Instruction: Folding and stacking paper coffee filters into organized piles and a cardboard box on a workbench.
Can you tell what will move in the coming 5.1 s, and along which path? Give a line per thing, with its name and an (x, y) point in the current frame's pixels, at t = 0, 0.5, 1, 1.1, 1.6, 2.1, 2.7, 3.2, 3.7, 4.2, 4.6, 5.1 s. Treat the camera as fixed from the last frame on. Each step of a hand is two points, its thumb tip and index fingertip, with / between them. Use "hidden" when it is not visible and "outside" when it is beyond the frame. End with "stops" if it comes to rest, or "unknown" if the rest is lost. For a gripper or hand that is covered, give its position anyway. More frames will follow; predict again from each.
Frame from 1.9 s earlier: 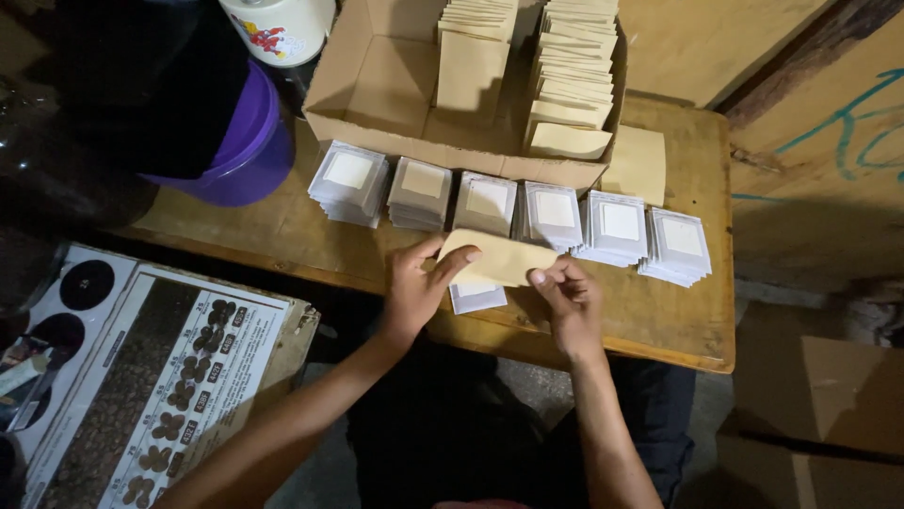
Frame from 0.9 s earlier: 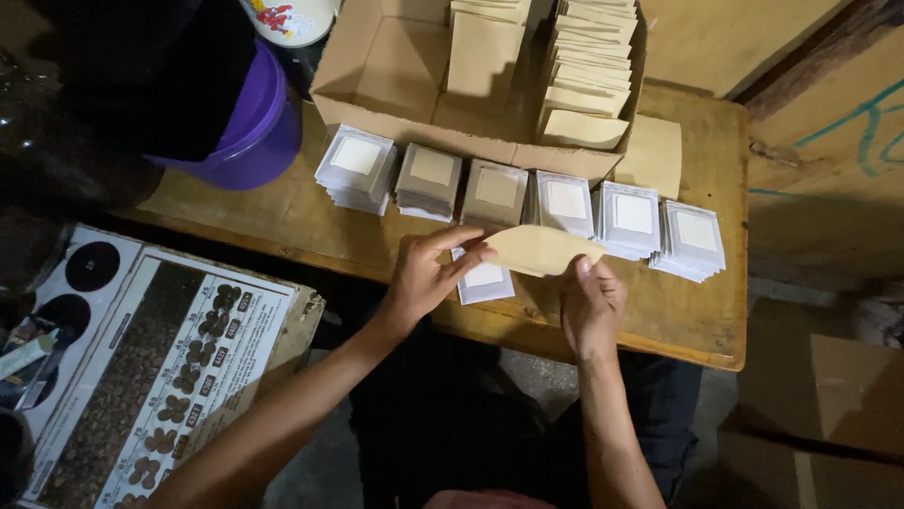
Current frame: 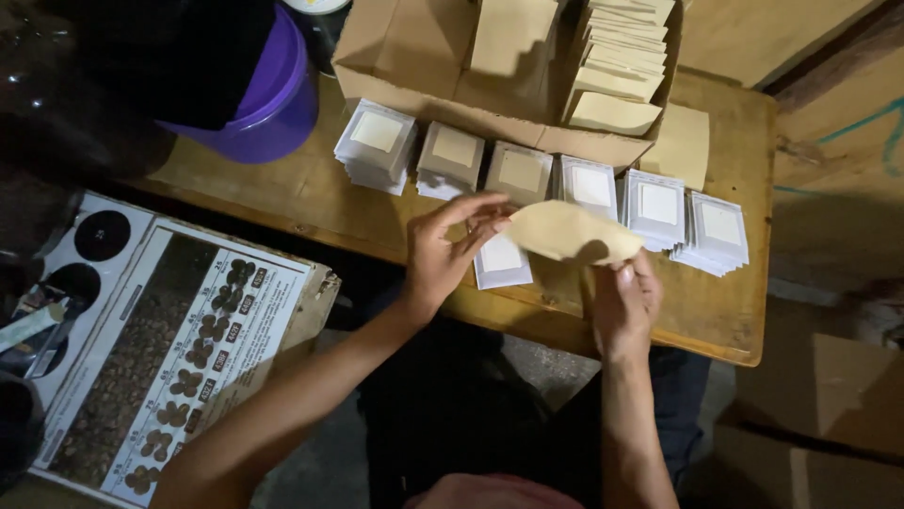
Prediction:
brown paper envelope: (571, 233) (501, 219) (449, 201) (437, 197) (417, 194) (405, 200) (407, 212) (413, 220) (414, 221) (420, 215) (426, 217) (434, 219)
white paper coffee filter: (501, 259) (501, 259) (501, 259) (501, 259) (495, 253) (521, 264) (532, 265) (502, 269) (500, 269) (506, 267) (506, 272) (517, 268)
left hand: (505, 222)/(505, 195) (496, 268)/(474, 160) (465, 220)/(413, 143) (449, 209)/(392, 143) (433, 206)/(372, 152) (424, 198)/(381, 170) (416, 213)/(355, 169) (420, 208)/(401, 196) (426, 201)/(416, 169) (443, 218)/(408, 168) (439, 202)/(368, 185) (443, 208)/(376, 177)
right hand: (628, 262)/(610, 226) (483, 324)/(510, 238) (526, 279)/(526, 262) (531, 282)/(540, 253) (481, 283)/(525, 234) (473, 282)/(500, 259) (507, 272)/(511, 259) (512, 281)/(504, 270) (497, 272)/(493, 255) (506, 262)/(494, 242) (507, 273)/(492, 247) (509, 255)/(508, 249)

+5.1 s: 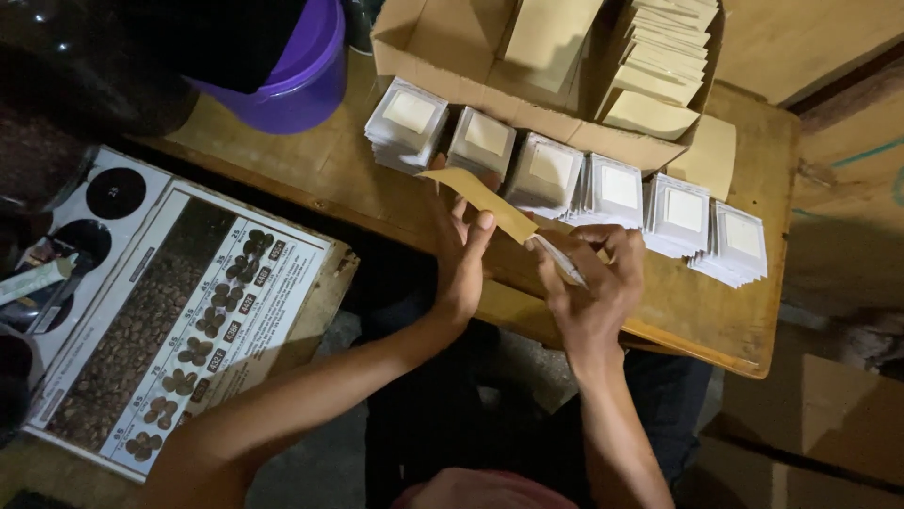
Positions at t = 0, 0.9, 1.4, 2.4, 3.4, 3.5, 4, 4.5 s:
brown paper envelope: (480, 204) (487, 206) (478, 203) (481, 204) (607, 185) (620, 193) (612, 205) (636, 196)
white paper coffee filter: (558, 262) (553, 270) (544, 270) (536, 251) hidden hidden hidden hidden
left hand: (497, 192)/(420, 157) (508, 213)/(437, 155) (498, 205)/(435, 164) (516, 213)/(439, 162) (533, 228)/(540, 229) (549, 251)/(548, 232) (547, 235)/(551, 242) (565, 249)/(562, 248)
right hand: (550, 247)/(549, 241) (548, 261)/(540, 241) (553, 281)/(543, 257) (545, 256)/(557, 242) (679, 185)/(710, 150) (650, 185)/(707, 140) (663, 178)/(673, 182) (697, 167)/(712, 150)

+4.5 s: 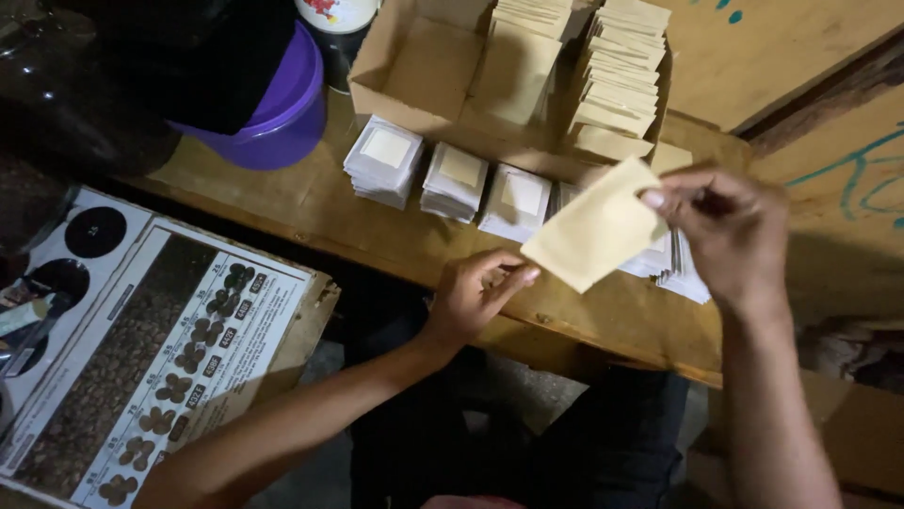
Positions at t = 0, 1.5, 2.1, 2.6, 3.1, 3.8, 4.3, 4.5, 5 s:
brown paper envelope: (595, 223) (520, 66) (520, 69) (517, 71) (519, 71) stops
left hand: (533, 274)/(531, 272) (489, 35)/(498, 42) (483, 44)/(493, 13) (486, 53)/(499, 22) (488, 60)/(495, 52) (502, 32)/outside (522, 65)/(520, 36) (503, 128)/(499, 104) (477, 184)/(480, 176)
right hand: (647, 196)/(658, 181) (563, 44)/(563, 39) (575, 52)/(561, 35) (578, 37)/(570, 36) (572, 55)/(579, 39) (619, 31)/(611, 17) (762, 118)/(793, 88) (820, 199)/(821, 210) (758, 275)/(779, 255)

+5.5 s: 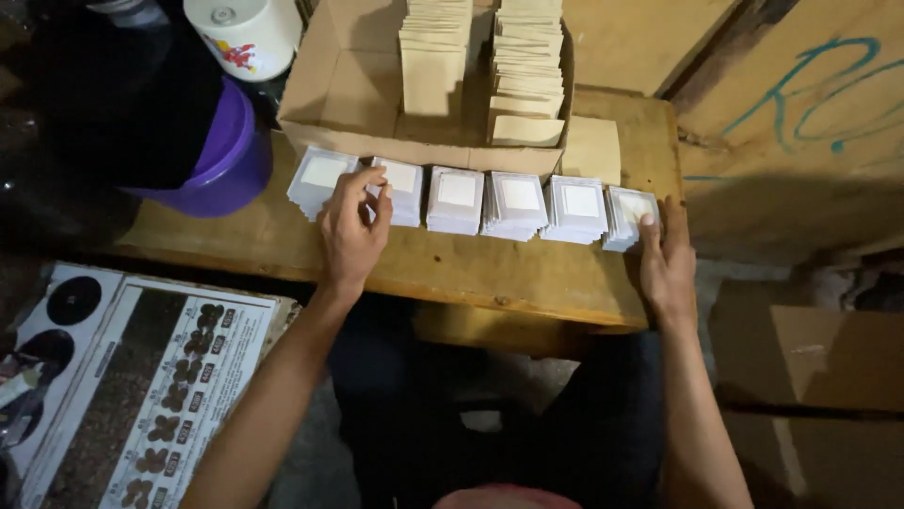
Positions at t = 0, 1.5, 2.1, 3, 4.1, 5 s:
brown paper envelope: (590, 151) (590, 151) (596, 146) (513, 205) (467, 238) (463, 240)
left hand: (381, 189)/(382, 173) (448, 154)/(462, 136) (474, 153)/(477, 130) (479, 232)/(474, 215) (444, 229)/(422, 238) (439, 233)/(421, 237)
right hand: (648, 215)/(670, 197) (614, 155)/(636, 161) (624, 160)/(633, 163) (513, 251)/(521, 210) (506, 235)/(530, 216) (496, 246)/(508, 238)

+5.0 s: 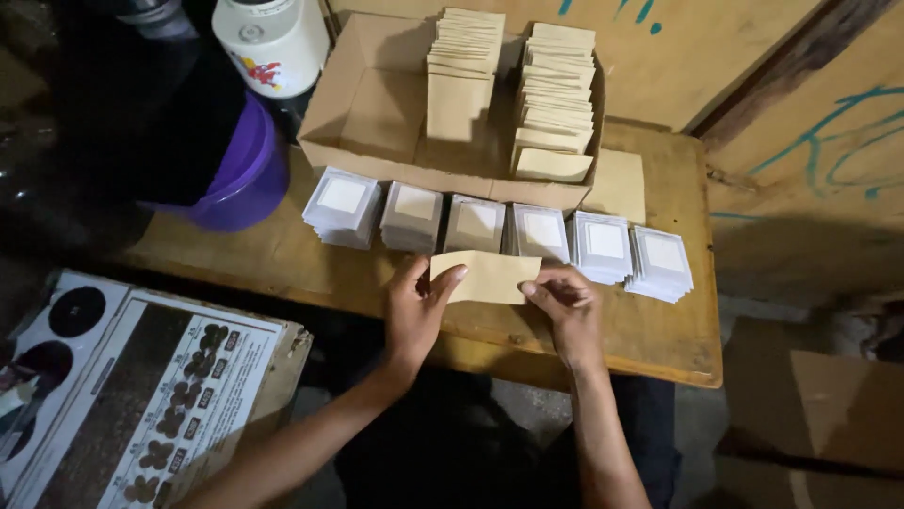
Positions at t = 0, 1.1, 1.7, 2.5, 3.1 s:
brown paper envelope: (484, 277) (492, 285) (490, 285) (516, 284) (507, 289)
left hand: (461, 272)/(441, 274) (472, 293)/(449, 302) (456, 270)/(443, 303) (473, 280)/(458, 300) (465, 276)/(468, 272)
right hand: (520, 289)/(532, 281) (536, 288)/(534, 291) (523, 299)/(518, 295) (554, 300)/(542, 291) (555, 303)/(544, 293)

